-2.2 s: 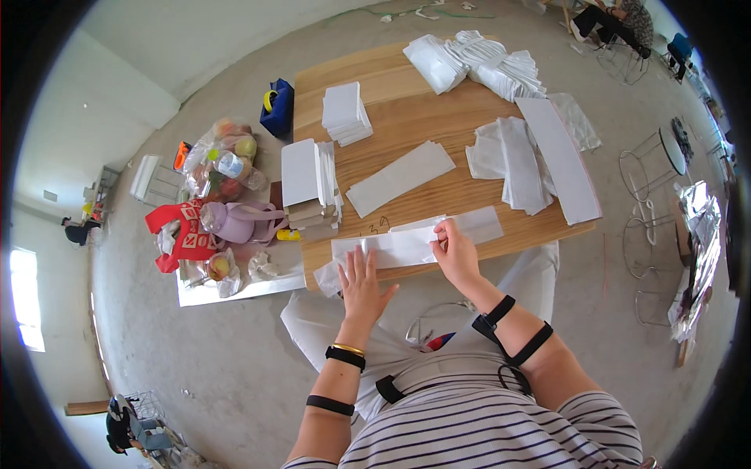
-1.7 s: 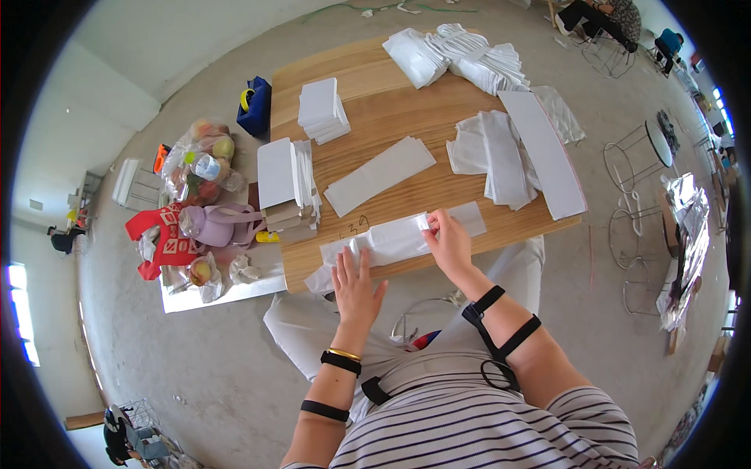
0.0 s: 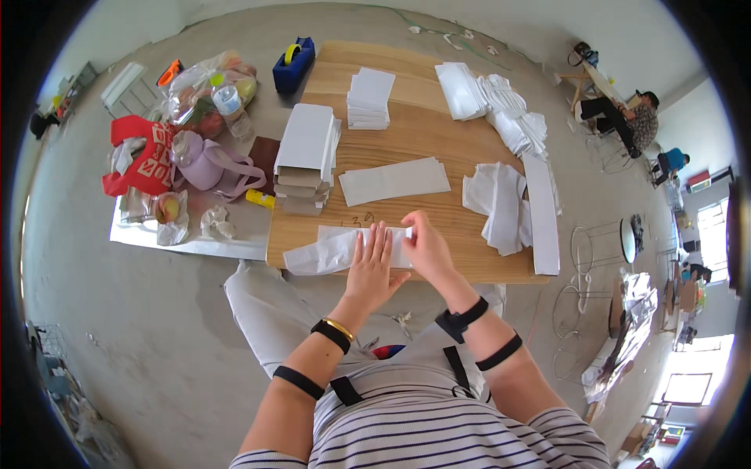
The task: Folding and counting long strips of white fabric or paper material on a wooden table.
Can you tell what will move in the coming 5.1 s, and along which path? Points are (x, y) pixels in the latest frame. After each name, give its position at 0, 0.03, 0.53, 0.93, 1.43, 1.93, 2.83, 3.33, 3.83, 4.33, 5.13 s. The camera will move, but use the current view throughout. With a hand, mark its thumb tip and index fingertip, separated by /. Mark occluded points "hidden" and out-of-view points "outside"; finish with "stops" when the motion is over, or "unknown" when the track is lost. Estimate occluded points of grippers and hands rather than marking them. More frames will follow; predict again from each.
white fabric strip: (334, 252) (334, 252) (334, 252) (334, 252) (334, 252) (334, 252) (378, 238) (403, 249) (403, 249) (396, 246) (384, 247)
left hand: (407, 274)/(388, 231) (405, 274)/(384, 231) (400, 286)/(377, 240) (440, 282)/(446, 244) (425, 284)/(426, 241) (362, 255)/(345, 216) (375, 237)/(363, 211) (380, 281)/(372, 239) (384, 281)/(380, 242) (374, 283)/(383, 241) (387, 275)/(363, 228)
right hand: (405, 237)/(408, 221) (401, 238)/(404, 221) (432, 219)/(436, 215) (457, 240)/(458, 241) (449, 243)/(449, 245) (448, 245)/(449, 244) (406, 250)/(413, 240) (440, 261)/(440, 259) (449, 258)/(445, 257) (411, 268)/(422, 244) (387, 271)/(400, 233)

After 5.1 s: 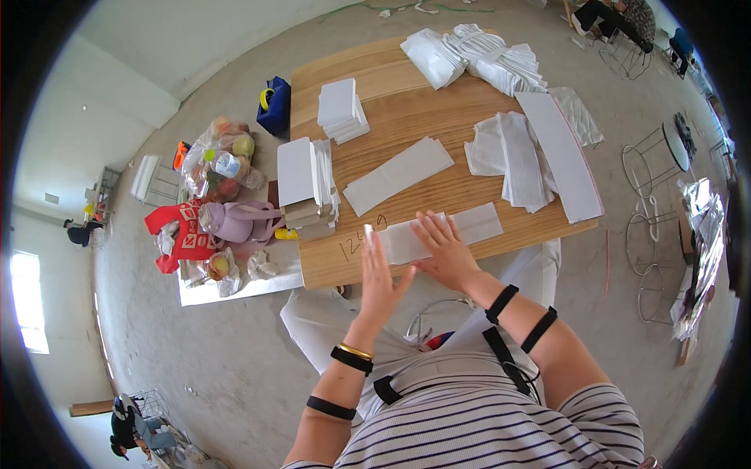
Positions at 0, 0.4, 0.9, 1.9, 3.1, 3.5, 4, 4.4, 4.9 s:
white fabric strip: (411, 240) (448, 232) (447, 231) (465, 228) stops
white fabric strip: (398, 176) (398, 176) (398, 176) (398, 176) (406, 169) (394, 186) (350, 223) (340, 231) (358, 254)
left hand: (413, 270)/(374, 233) (453, 266)/(428, 226) (458, 267)/(442, 225) (421, 273)/(400, 235) (376, 195)/(375, 193) (359, 218)/(358, 214) (319, 231)/(319, 228) (294, 248)/(292, 245) (390, 284)/(382, 261)
right hand: (414, 265)/(415, 224) (465, 238)/(469, 210) (457, 239)/(459, 220) unknown

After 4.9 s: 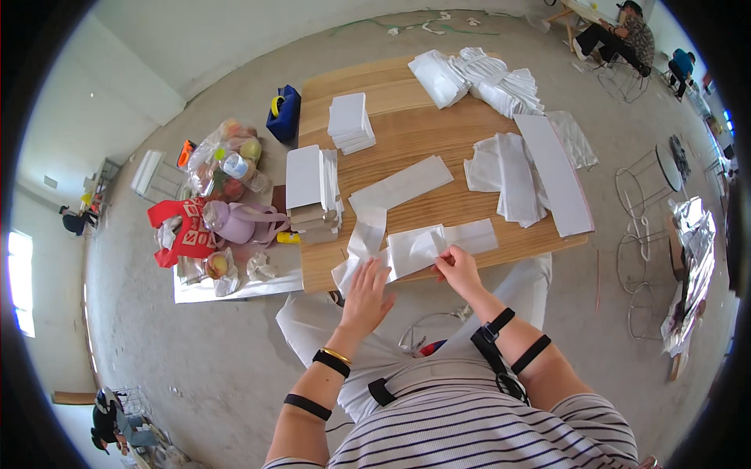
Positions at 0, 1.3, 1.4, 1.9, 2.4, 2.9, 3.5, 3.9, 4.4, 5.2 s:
white fabric strip: (472, 237) (465, 239) (464, 241) (465, 238) (435, 239) (404, 248) (422, 245) stops
left hand: (387, 291)/(381, 268) (448, 283)/(437, 238) (455, 270)/(439, 225) (452, 265)/(432, 217) (418, 290)/(388, 256) (409, 294)/(379, 258) (448, 280)/(436, 238) (449, 279)/(436, 238) (448, 279)/(447, 244) (365, 285)/(346, 260)
right hand: (435, 258)/(439, 260) (484, 236)/(494, 230) (484, 235)/(493, 231) (486, 231)/(495, 224) (406, 249)/(407, 236) (402, 254)/(408, 234) (465, 243)/(467, 243) (454, 251)/(454, 249) (457, 250)/(459, 252) (414, 205)/(421, 203)

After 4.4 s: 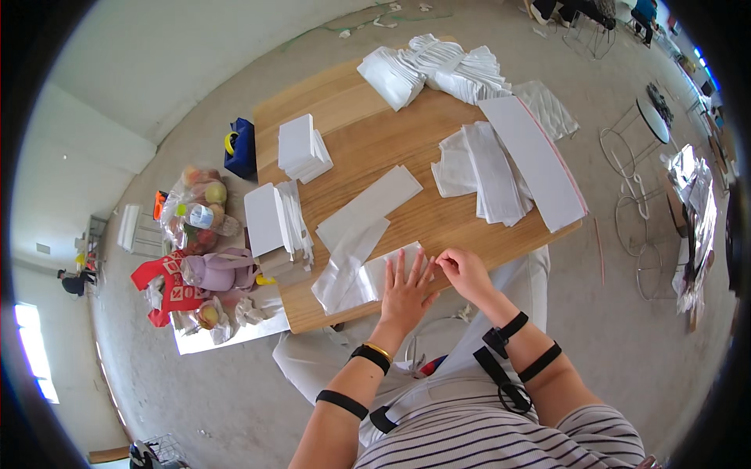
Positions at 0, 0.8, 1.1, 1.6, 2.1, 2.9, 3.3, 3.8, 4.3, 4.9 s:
white fabric strip: (339, 284) (339, 280) (339, 283) (394, 268) (414, 263) (415, 263) (433, 256) (383, 276) (406, 266) (411, 266)
left hand: (438, 293)/(430, 257) (352, 315)/(327, 294) (416, 320)/(396, 285) (415, 318)/(397, 285) (410, 318)/(391, 289) (413, 304)/(391, 271) (408, 306)/(389, 271) (386, 311)/(357, 279) (418, 296)/(376, 263) (407, 292)/(376, 257)
right hand: (441, 262)/(444, 263) (388, 222)/(395, 218) (377, 225)/(383, 221) (455, 244)/(462, 240) (475, 247)/(480, 243) (478, 245)/(482, 240) (398, 299)/(392, 261) unknown

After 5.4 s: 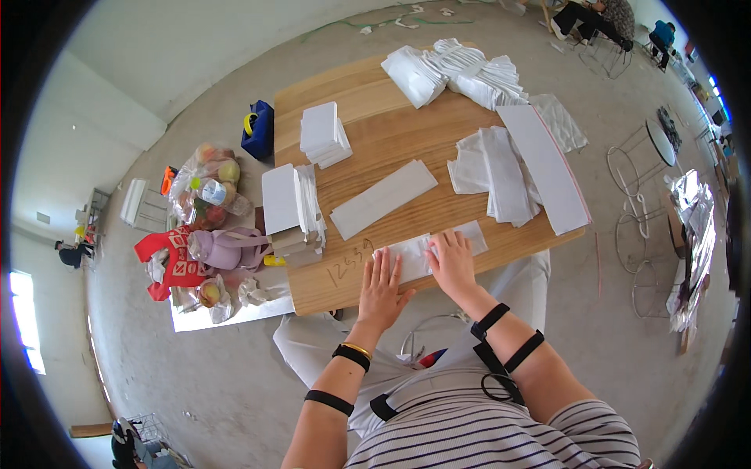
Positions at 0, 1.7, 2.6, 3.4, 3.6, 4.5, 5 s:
white fabric strip: (417, 257) (467, 265) (467, 265) (467, 265) (467, 265) (450, 252) (396, 272)
white fabric strip: (384, 199) (374, 208) (361, 257) (361, 270) (351, 273) stops
left hand: (414, 290)/(396, 254) (348, 216)/(344, 216) (322, 263)/(319, 261) (389, 306)/(369, 275) unknown
right hand: (424, 256)/(430, 244) (401, 234)/(396, 222) (401, 275)/(399, 243) (424, 282)/(420, 260) (428, 281)/(425, 259) (476, 233)/(482, 228) (396, 263)/(398, 256)

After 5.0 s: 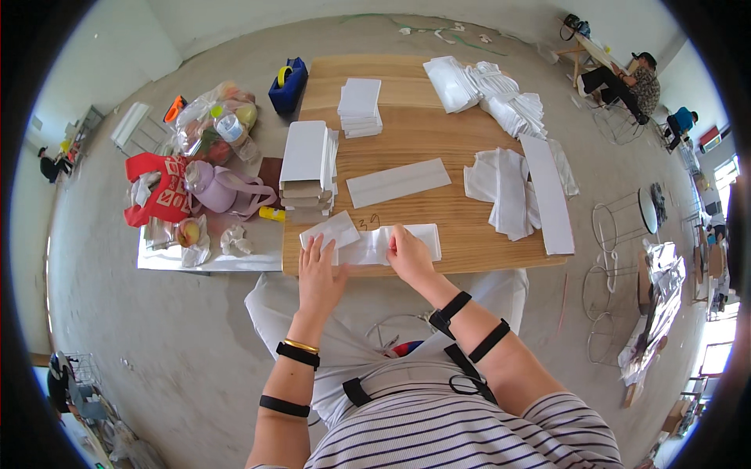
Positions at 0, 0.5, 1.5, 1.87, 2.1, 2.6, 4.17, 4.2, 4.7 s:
white fabric strip: (422, 240) (397, 242) (416, 239) (416, 239) (416, 239) hidden hidden hidden hidden
white fabric strip: (350, 247) (350, 247) (350, 247) (350, 247) (333, 238) (374, 242) (407, 245) stops
left hand: (345, 265)/(333, 241) (379, 266)/(371, 239) (438, 272)/(435, 233) (341, 252)/(327, 218) (314, 251)/(303, 238) (405, 249)/(402, 243) (384, 284)/(379, 241) stops
right hand: (390, 246)/(395, 240) (406, 240)/(416, 244) (456, 245)/(453, 253) (451, 245)/(449, 252) (437, 246)/(435, 252) (423, 228)/(415, 224) (448, 240)/(456, 232) (450, 241)/(458, 235) (457, 254)/(468, 241)

